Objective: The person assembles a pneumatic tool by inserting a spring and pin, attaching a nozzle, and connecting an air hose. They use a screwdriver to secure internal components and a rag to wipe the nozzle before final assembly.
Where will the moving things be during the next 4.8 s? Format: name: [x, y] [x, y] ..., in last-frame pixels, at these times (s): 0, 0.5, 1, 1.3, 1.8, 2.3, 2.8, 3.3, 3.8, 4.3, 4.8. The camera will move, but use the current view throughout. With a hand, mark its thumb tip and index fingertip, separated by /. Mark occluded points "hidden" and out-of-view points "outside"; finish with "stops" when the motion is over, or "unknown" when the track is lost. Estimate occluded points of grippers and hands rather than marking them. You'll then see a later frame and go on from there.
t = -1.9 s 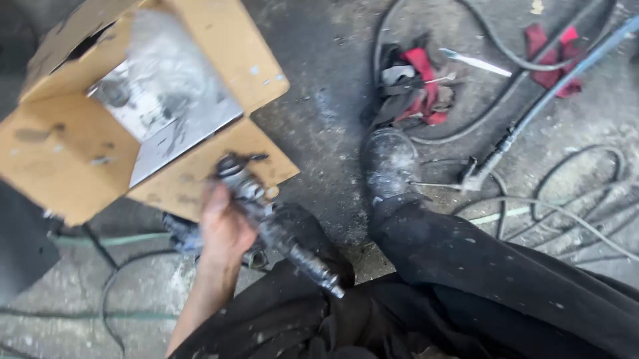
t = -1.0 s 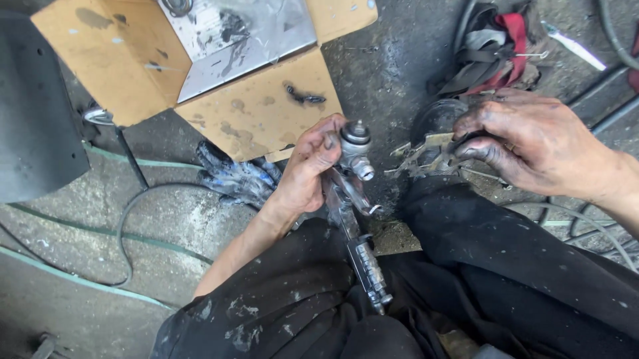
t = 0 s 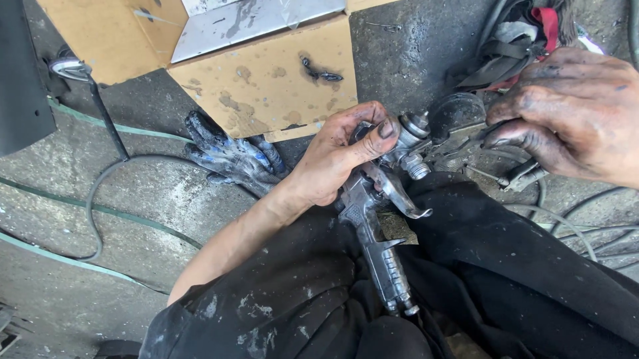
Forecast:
silver spray gun: [371, 207] [369, 201] [371, 207] [369, 204] [372, 203] [376, 209] [377, 206] [380, 211] [383, 215] [393, 197] [379, 203]
flat metal multi-wrench: [459, 145] [474, 113] [443, 129] [457, 120] [450, 134] [429, 146] [398, 147] [399, 171] [399, 172] [457, 66] [432, 97]
left hand: [390, 134]/[387, 141] [380, 128]/[382, 129] [391, 141]/[391, 132] [387, 139]/[384, 141] [394, 134]/[391, 140] [400, 137]/[398, 146] [399, 142]/[405, 130] [402, 136]/[408, 145] [407, 129]/[409, 143] [411, 187]/[413, 119] [393, 187]/[401, 133]
right hand: [491, 133]/[499, 120] [514, 107]/[521, 97] [488, 120]/[493, 105] [491, 173]/[493, 86] [507, 128]/[498, 112] [506, 122]/[464, 102] [483, 137]/[442, 108] [478, 154]/[437, 137] [479, 149]/[430, 138] [492, 86]/[503, 42] [455, 120]/[455, 84]

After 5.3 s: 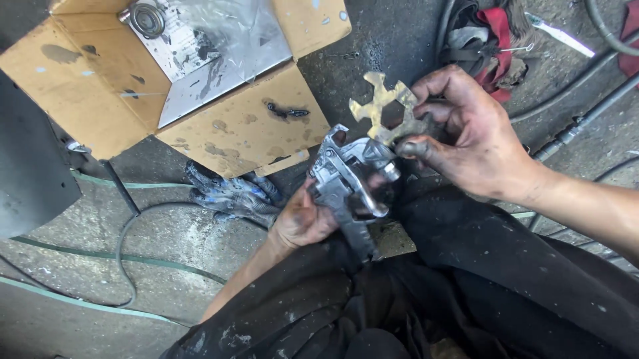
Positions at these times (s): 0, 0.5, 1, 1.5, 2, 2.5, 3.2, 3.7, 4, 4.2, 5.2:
silver spray gun: [342, 184] [302, 172] [308, 169] [318, 173] [320, 174] [321, 168] [316, 178] [317, 179] [317, 179] [315, 171] [317, 189]
flat metal multi-wrench: [392, 113] [381, 103] [371, 103] [369, 109] [361, 107] [387, 65] [356, 122] [355, 121] [358, 123] [364, 113] [381, 134]
left hand: [312, 223]/[345, 146] [257, 148]/[315, 139] [289, 138]/[295, 129] [298, 139]/[305, 133] [301, 142]/[309, 135] [300, 140]/[313, 133] [296, 144]/[317, 152] [294, 147]/[316, 154] [298, 148]/[307, 136] [293, 141]/[306, 131] [300, 150]/[315, 152]
right hand: [408, 146]/[413, 104] [428, 129]/[412, 81] [408, 129]/[408, 88] [403, 132]/[405, 90] [405, 130]/[402, 87] [416, 94]/[432, 55] [397, 131]/[401, 104] [397, 129]/[398, 103] [401, 129]/[401, 102] [394, 127]/[408, 112] [401, 147]/[419, 137]

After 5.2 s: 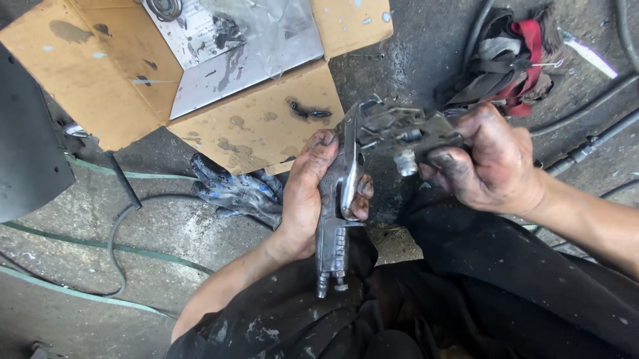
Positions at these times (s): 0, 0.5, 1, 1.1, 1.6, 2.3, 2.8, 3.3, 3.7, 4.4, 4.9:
silver spray gun: [342, 184] [343, 179] [329, 172] [330, 174] [334, 178] [337, 192] [339, 191] [338, 205] [341, 208] [352, 199] [323, 155]
flat metal multi-wrench: [414, 133] [455, 154] [490, 153] [485, 153] [428, 159] [408, 169] [399, 189] [397, 203] [395, 204] [408, 216] [459, 195]
left hand: [328, 143]/[342, 147] [316, 150]/[326, 146] [307, 169]/[308, 150] [308, 165]/[310, 151] [310, 149]/[315, 138] [326, 151]/[333, 150] [308, 172]/[349, 167] [325, 180]/[337, 186] [327, 180]/[343, 192] [332, 186]/[342, 182] [318, 173]/[310, 141]
right hand: [435, 148]/[455, 138] [456, 144]/[461, 135] [452, 143]/[464, 138] [463, 140]/[475, 135] [455, 161]/[455, 148] [437, 173]/[440, 162] [426, 202]/[429, 193] [428, 219]/[430, 229] [420, 225]/[430, 235] [438, 215]/[441, 204] [448, 187]/[444, 178]

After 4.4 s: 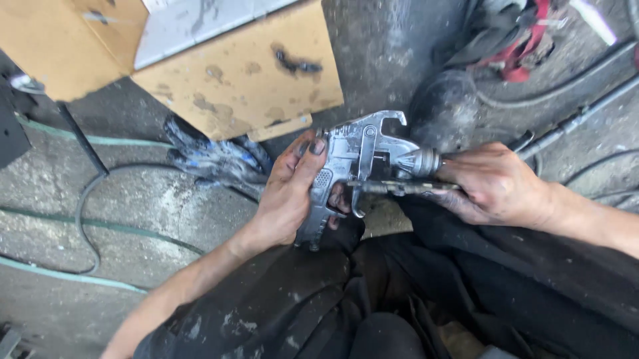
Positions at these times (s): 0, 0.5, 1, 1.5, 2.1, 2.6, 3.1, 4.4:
silver spray gun: [344, 168] [312, 115] [347, 87] [373, 120] [382, 134] [347, 183] [352, 198] [345, 219]
flat metal multi-wrench: [404, 186] [462, 161] [479, 32] [448, 41] [434, 57] [379, 103] [372, 127] [398, 156]
left hand: [322, 153]/[334, 149] [307, 136]/[297, 100] [325, 127]/[320, 96] [359, 135]/[358, 99] [361, 104]/[357, 105] [331, 94]/[362, 126] [359, 117]/[378, 131] [364, 147]/[380, 153]
right hand: [436, 184]/[439, 172] [450, 152]/[445, 142] [441, 109]/[434, 86] [416, 123]/[421, 116] [418, 136]/[413, 127] [419, 150]/[414, 145] [422, 155]/[436, 164] [409, 201]/[432, 226]

